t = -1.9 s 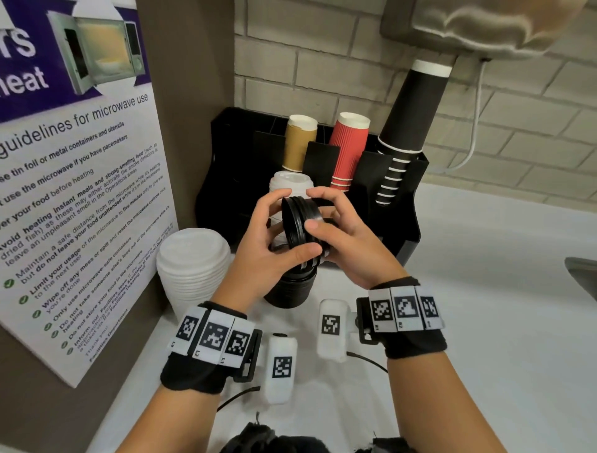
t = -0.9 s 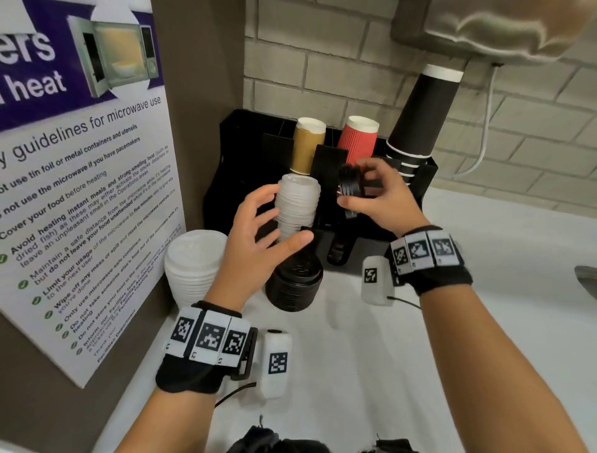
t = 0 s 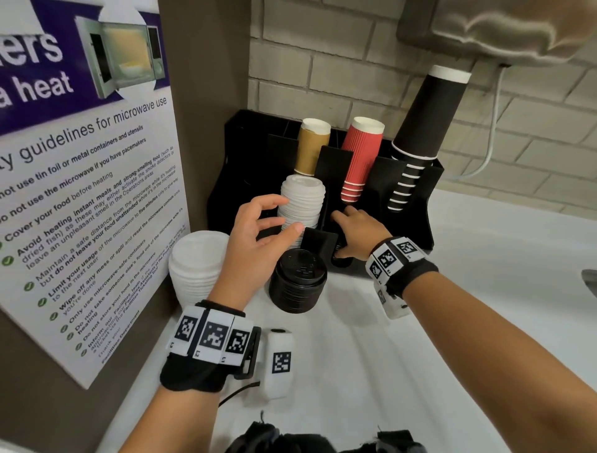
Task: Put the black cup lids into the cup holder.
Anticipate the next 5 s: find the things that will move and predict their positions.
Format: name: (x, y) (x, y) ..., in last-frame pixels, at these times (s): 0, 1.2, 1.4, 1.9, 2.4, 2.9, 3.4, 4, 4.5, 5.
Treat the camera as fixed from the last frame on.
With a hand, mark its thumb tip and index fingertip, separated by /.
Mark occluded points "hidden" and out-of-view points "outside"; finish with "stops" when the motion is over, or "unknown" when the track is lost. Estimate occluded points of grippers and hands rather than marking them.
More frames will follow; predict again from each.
bunch of black cup lids: (300, 267) (320, 233) (320, 236) (321, 237) (355, 206) (344, 232) (344, 229) (346, 224) hidden hidden
bunch of black cup lids: hidden hidden hidden hidden (301, 270) (301, 270) (301, 270) (289, 271) (313, 236) (311, 235)
left hand: (298, 225)/(289, 199) (328, 265)/(305, 198) (333, 271)/(309, 201) (333, 272)/(314, 202) (298, 224)/(276, 177) (303, 226)/(286, 183) (295, 225)/(284, 189) (292, 225)/(283, 191) (320, 252)/(295, 194) (324, 275)/(302, 197)
right hand: (337, 257)/(334, 219) (313, 241)/(330, 216) (320, 241)/(318, 205) (316, 256)/(318, 207) (346, 224)/(346, 196) (345, 253)/(336, 217) (320, 235)/(326, 224) (280, 295)/(291, 257) (307, 246)/(319, 218) (312, 251)/(311, 204)

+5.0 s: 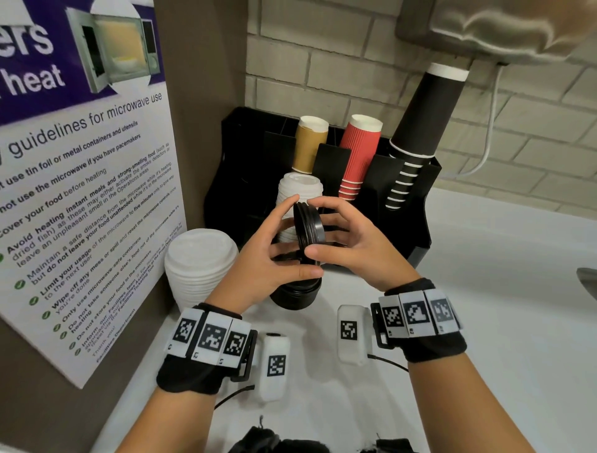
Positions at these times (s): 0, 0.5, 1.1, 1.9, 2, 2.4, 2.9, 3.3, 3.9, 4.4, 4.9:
bunch of black cup lids: (309, 233) (350, 207) (342, 224) (343, 218) (343, 218) hidden hidden hidden hidden hidden hidden
bunch of black cup lids: hidden (296, 272) (296, 272) (283, 274) (285, 271) (325, 239) (325, 239) (323, 238) (342, 211) (344, 220) (346, 217)
left hand: (322, 274)/(300, 195) (297, 222)/(279, 190) (291, 224)/(285, 200) (299, 226)/(295, 203) (296, 226)/(293, 202) (328, 268)/(313, 204) (333, 280)/(316, 207) (331, 278)/(314, 200) (301, 228)/(296, 200) (303, 229)/(300, 205) (296, 226)/(294, 203)
right hand: (309, 250)/(309, 202) (344, 227)/(346, 194) (341, 249)/(336, 215) (278, 300)/(278, 251) (281, 298)/(279, 247) (315, 254)/(313, 210) (319, 261)/(322, 211) (315, 260)/(319, 210) (348, 235)/(327, 202) (348, 239)/(330, 205) (310, 246)/(308, 220)

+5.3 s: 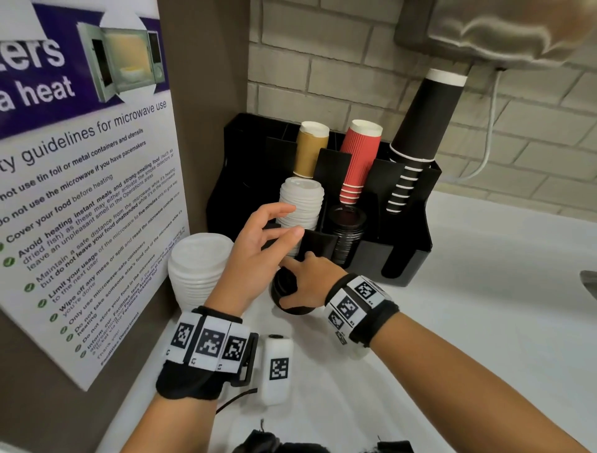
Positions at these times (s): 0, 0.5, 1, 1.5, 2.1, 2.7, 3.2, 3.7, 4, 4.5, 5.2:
bunch of black cup lids: (285, 283) (305, 261) (321, 250) (323, 248) (367, 190) (346, 217) (344, 218) (345, 214) (344, 215) (352, 212) (352, 212)
bunch of black cup lids: (294, 305) (294, 305) (294, 305) (294, 305) (294, 305) (294, 305) (294, 305) (294, 305) (294, 305) (294, 295) (340, 251)
left hand: (300, 230)/(298, 206) (300, 230)/(297, 207) (329, 283)/(312, 212) (334, 289)/(317, 212) (303, 231)/(291, 194) (273, 213)/(288, 202) (281, 216)/(296, 206) (277, 217)/(291, 205) (279, 216)/(293, 205) (290, 219)/(297, 208) (337, 293)/(323, 217)
right hand: (277, 304)/(280, 261) (292, 284)/(298, 243) (320, 262)/(320, 220) (315, 268)/(321, 220) (355, 211)/(363, 167) (348, 239)/(331, 200) (335, 232)/(332, 197) (350, 237)/(340, 203) (349, 236)/(344, 212) (287, 320)/(281, 273) (325, 278)/(323, 222)

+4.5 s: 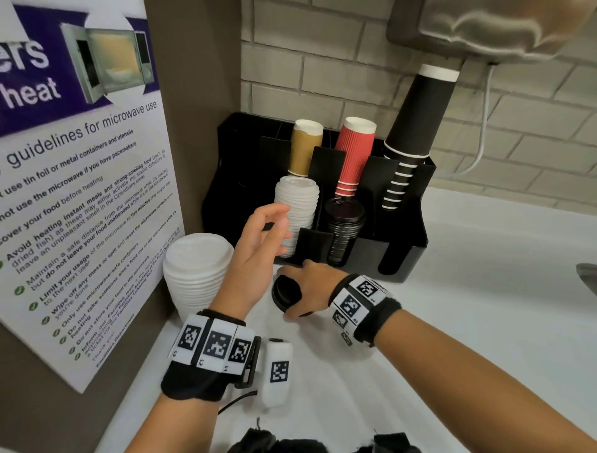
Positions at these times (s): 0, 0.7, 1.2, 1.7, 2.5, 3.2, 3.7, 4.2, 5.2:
bunch of black cup lids: (288, 293) (326, 247) (325, 247) (348, 197) (337, 206) (343, 206) stops
stack of large white cup lids: (197, 274) (197, 274) (197, 274) (197, 274) (197, 274) (197, 274) (220, 272) (256, 258) (310, 271)
left hand: (284, 217)/(291, 206) (332, 290)/(317, 215) (335, 290)/(317, 213) (302, 235)/(292, 211) (301, 237)/(298, 215) (311, 236)/(309, 213) (217, 248)/(218, 228) (242, 257)/(258, 238) (271, 241)/(278, 224)
right hand: (285, 319)/(278, 271) (320, 275)/(317, 220) (318, 275)/(319, 220) (349, 217)/(340, 186) (329, 226)/(332, 200) (344, 224)/(344, 194) (209, 311)/(214, 229) (239, 292)/(253, 228) (306, 269)/(297, 222)

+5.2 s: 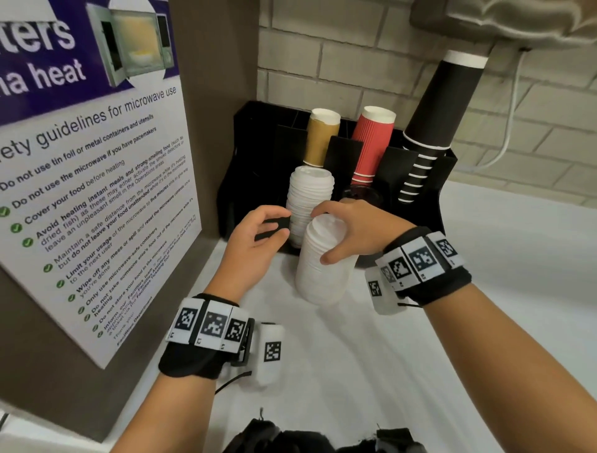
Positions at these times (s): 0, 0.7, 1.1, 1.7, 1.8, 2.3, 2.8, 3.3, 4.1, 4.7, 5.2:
stack of large white cup lids: (325, 262) (341, 264) stops
bunch of white cup lids: (327, 231) (330, 201) (342, 211) (424, 202) (417, 209) (400, 258) (403, 256) (409, 251) stops
bunch of white cup lids: hidden hidden hidden (337, 239) (337, 239) (337, 239) (337, 239) (335, 234) (347, 231) (437, 180) (405, 225)
left hand: (286, 230)/(293, 213) (342, 250)/(307, 180) (349, 254)/(313, 181) (304, 217)/(295, 189) (301, 215)/(294, 193) (296, 218)/(295, 200) (293, 222)/(295, 207) (292, 226)/(292, 210) (342, 262)/(323, 193) (306, 233)/(296, 191) (296, 223)/(295, 199)
right hand: (320, 260)/(311, 213) (322, 230)/(316, 178) (332, 238)/(328, 183) (410, 219)/(431, 179) (410, 233)/(424, 193) (396, 264)/(392, 228) (331, 250)/(350, 225) (321, 257)/(344, 227) (339, 247)/(338, 198) (410, 192)/(439, 156) (402, 251)/(399, 211)

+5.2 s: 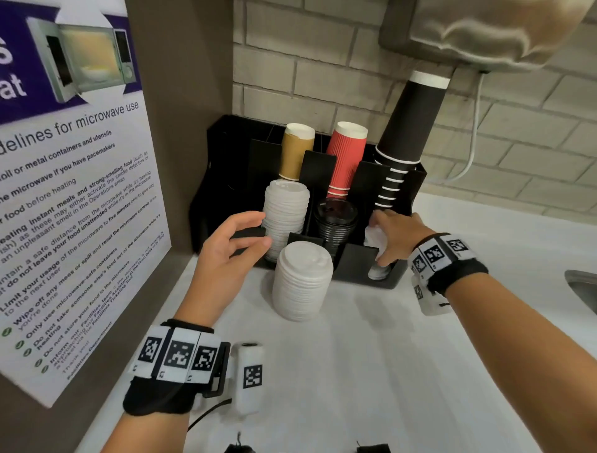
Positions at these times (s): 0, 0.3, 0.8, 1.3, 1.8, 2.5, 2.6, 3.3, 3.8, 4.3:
bunch of white cup lids: (376, 239) (375, 266) (373, 257) (373, 257) (373, 257) (373, 257) (373, 257) (373, 257) hidden hidden
bunch of white cup lids: (306, 262) (306, 262) (306, 262) (297, 261) (299, 240) (292, 247) (293, 247) (395, 216) (376, 243) (379, 252)
left hand: (267, 239)/(265, 215) (266, 241)/(264, 218) (263, 241)/(261, 222) (259, 244)/(257, 224) (295, 273)/(276, 216) (305, 284)/(285, 211) (306, 285)/(286, 211) (263, 241)/(255, 214) (261, 243)/(258, 222) (259, 243)/(256, 223)
right hand: (377, 263)/(374, 224) (371, 276)/(365, 235) (373, 229)/(365, 218) (281, 282)/(305, 248) (288, 250)/(307, 218) (291, 270)/(294, 219) (289, 271)/(294, 221) (386, 220)/(398, 191) (378, 263)/(374, 222) (386, 255)/(377, 227)

